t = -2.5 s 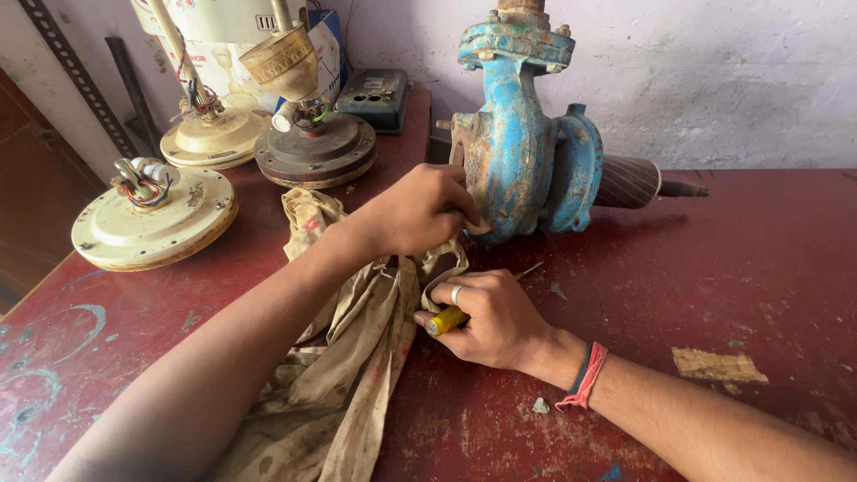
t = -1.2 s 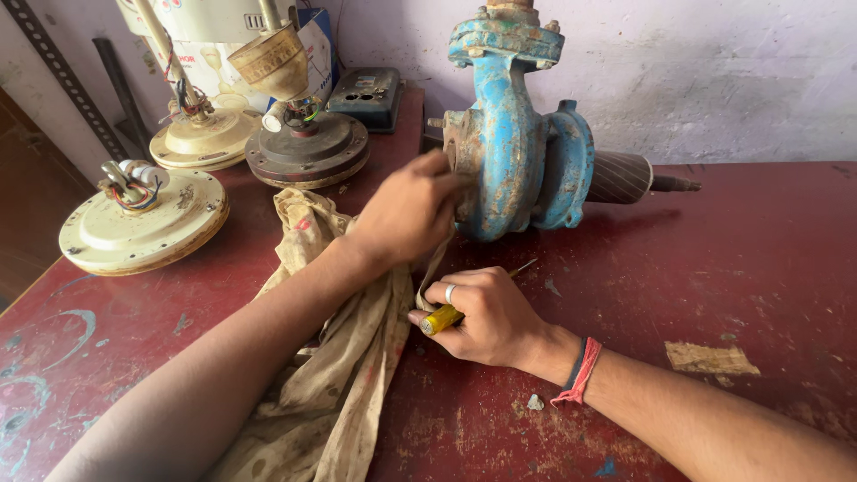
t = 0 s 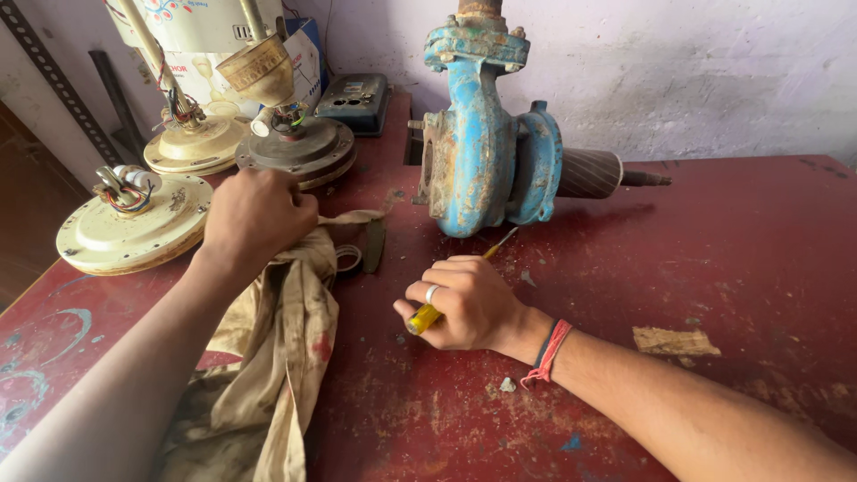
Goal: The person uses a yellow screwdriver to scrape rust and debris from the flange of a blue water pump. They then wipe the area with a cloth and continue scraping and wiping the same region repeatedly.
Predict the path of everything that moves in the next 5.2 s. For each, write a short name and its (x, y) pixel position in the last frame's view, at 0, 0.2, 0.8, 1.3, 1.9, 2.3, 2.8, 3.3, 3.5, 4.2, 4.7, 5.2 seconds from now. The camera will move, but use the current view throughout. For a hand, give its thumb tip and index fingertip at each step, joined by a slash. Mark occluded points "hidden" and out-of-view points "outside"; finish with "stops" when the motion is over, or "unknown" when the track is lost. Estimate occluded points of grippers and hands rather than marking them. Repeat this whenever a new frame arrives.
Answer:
stained beige cloth: (274, 341) (268, 343) (297, 347) stops
yellow screwdriver: (439, 304) (448, 282) (481, 276) (488, 283) stops
dark green sandpaper strip: (374, 246) (374, 246) (372, 243) (379, 167) (416, 204) (432, 171) (445, 177) (445, 178) (439, 194) (446, 188) stops
left hand: (301, 196)/(293, 197) (309, 205)/(303, 183) (384, 279)/(360, 256) (371, 208)/(357, 210) (422, 218)/(424, 184) (429, 206)/(437, 179) (439, 241)/(439, 180) (432, 227)/(449, 193) (429, 228)/(446, 202) (423, 221)/(444, 197) (424, 221)/(447, 173) (422, 217)/(448, 172)
right hand: (400, 307)/(422, 308) (423, 276)/(437, 281) (419, 286)/(444, 267) (414, 293)/(449, 276) (422, 293)/(461, 288) (418, 292)/(448, 281) (424, 296)/(444, 268) (435, 258)/(448, 265) (430, 257)/(451, 267) (425, 263)/(446, 269) (433, 253)/(450, 259) (429, 257)/(450, 265)

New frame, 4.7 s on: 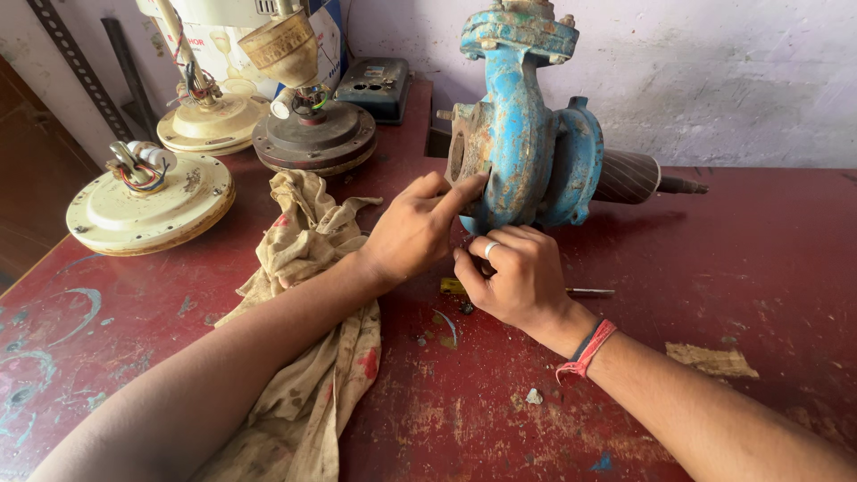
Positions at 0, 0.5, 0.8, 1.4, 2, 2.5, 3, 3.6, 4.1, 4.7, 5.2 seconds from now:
dark green sandpaper strip: (482, 187) (480, 181) (482, 182) (477, 189) (464, 200) (459, 192) (465, 203) (478, 185) (465, 187) (476, 198) (472, 186)
left hand: (447, 216)/(476, 166) (445, 211)/(478, 165) (451, 219)/(478, 172) (457, 213)/(474, 176) (445, 240)/(470, 177) (446, 233)/(471, 174) (443, 247)/(469, 177) (451, 232)/(460, 168) (457, 225)/(463, 181) (473, 224)/(469, 193) (470, 210)/(472, 183)
right hand: (457, 251)/(474, 258) (452, 255)/(474, 265) (452, 255)/(474, 263) (457, 258)/(476, 267) (449, 267)/(478, 274) (452, 267)/(476, 274) (443, 272)/(482, 283) (450, 272)/(477, 273) stops

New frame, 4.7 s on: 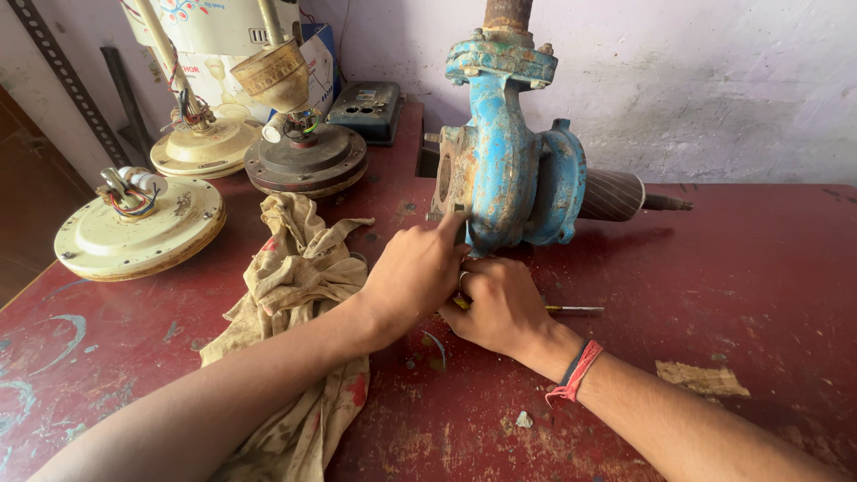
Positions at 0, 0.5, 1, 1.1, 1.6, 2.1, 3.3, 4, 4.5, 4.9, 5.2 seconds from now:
dark green sandpaper strip: (462, 221) (457, 210) (451, 219) (451, 208) (451, 223) (447, 216) (452, 218) (443, 213) stops
left hand: (460, 246)/(456, 215) (456, 233)/(458, 206) (436, 264)/(449, 200) (442, 261)/(453, 192) (439, 265)/(450, 201) (440, 262)/(453, 197) (434, 262)/(458, 200) (431, 254)/(456, 200) stops
right hand: (442, 302)/(465, 298) (442, 296)/(461, 297) (438, 301)/(468, 303) (439, 301)/(468, 302) (440, 313)/(474, 321) (432, 321)/(460, 329) (596, 150)/(609, 182) (609, 196)/(603, 173) (604, 232)/(612, 175) (595, 229)/(600, 171) (587, 227)/(597, 168)

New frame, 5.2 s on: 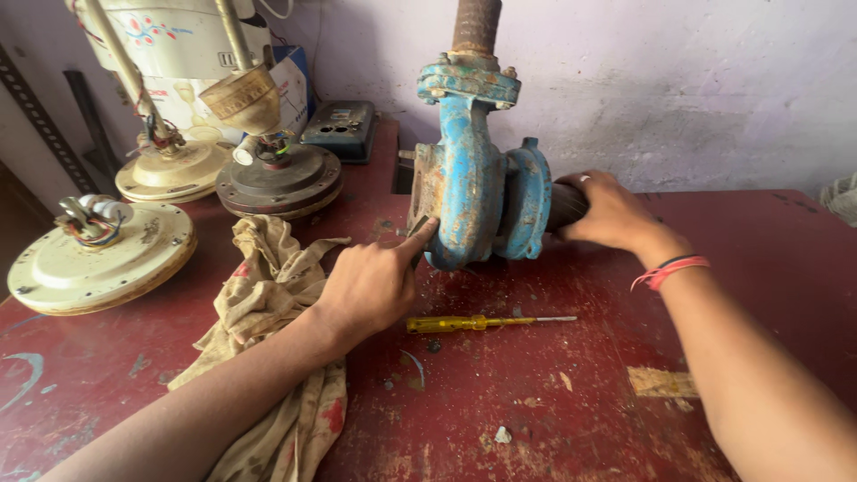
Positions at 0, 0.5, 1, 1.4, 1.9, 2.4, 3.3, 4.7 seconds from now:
dark green sandpaper strip: (419, 229) (418, 236) (420, 227) (422, 248) (419, 227) (424, 227) (428, 249) (421, 244)
left hand: (406, 268)/(428, 215) (408, 281)/(424, 217) (415, 276)/(426, 213) (413, 282)/(422, 222) (406, 273)/(430, 216) (413, 273)/(432, 219) (417, 282)/(428, 237) (407, 279)/(419, 226)
right hand: (555, 241)/(561, 185) (551, 233)/(563, 180) (546, 224)/(559, 186) stops

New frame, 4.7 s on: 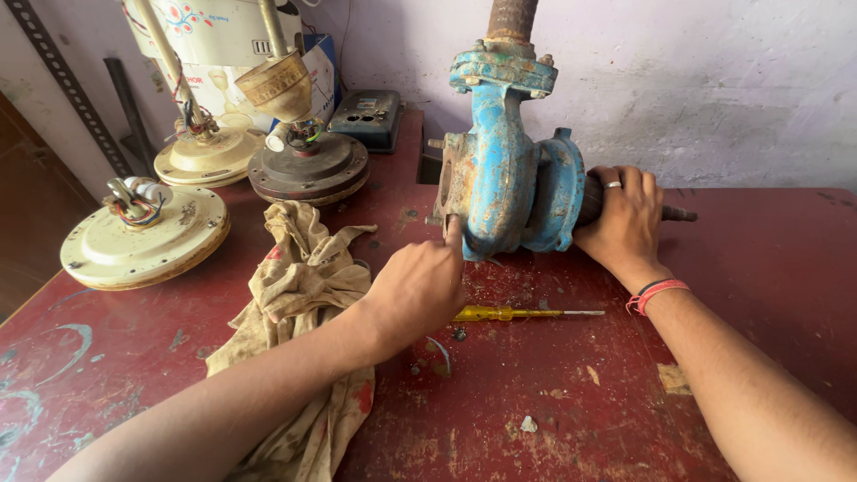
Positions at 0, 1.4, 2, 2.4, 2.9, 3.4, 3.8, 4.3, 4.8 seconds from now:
dark green sandpaper strip: (449, 229) (441, 215) (452, 209) (453, 214) (451, 212) (452, 219) (447, 215) (446, 214) (456, 233)
left hand: (434, 264)/(446, 211) (437, 260)/(442, 202) (434, 255)/(455, 205) (446, 251)/(456, 204) (447, 241)/(462, 208) (440, 254)/(457, 203) (438, 253)/(451, 209) (443, 249)/(454, 209) (442, 259)/(456, 207)

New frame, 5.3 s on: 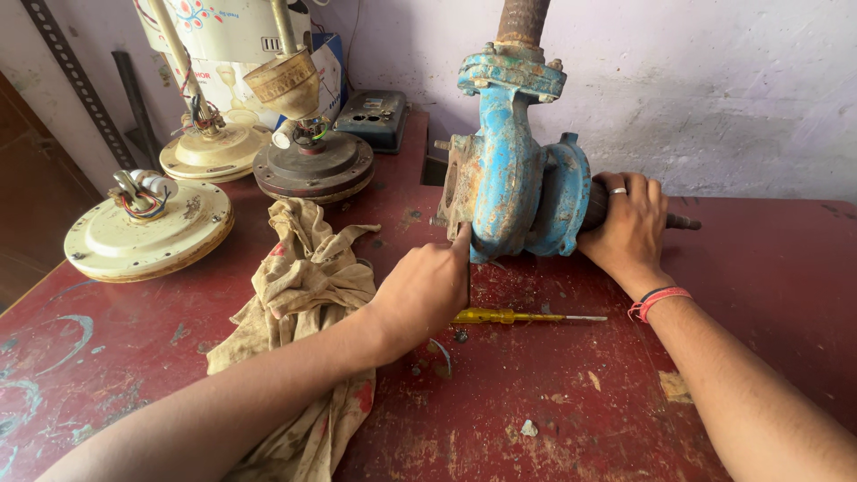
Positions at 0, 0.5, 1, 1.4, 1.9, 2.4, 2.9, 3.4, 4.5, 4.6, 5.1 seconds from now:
dark green sandpaper strip: (467, 265) (461, 257) (463, 250) (466, 263) (461, 252) (457, 224) (458, 240) (457, 239) (397, 321) stops
left hand: (442, 262)/(453, 213) (451, 248)/(458, 202) (455, 244)/(454, 213) (450, 250)/(454, 209) (449, 254)/(458, 208) (453, 256)/(464, 205) (443, 255)/(462, 209) (444, 258)/(463, 207) (421, 220)/(418, 218) (428, 215)/(417, 198) (434, 225)/(442, 213)

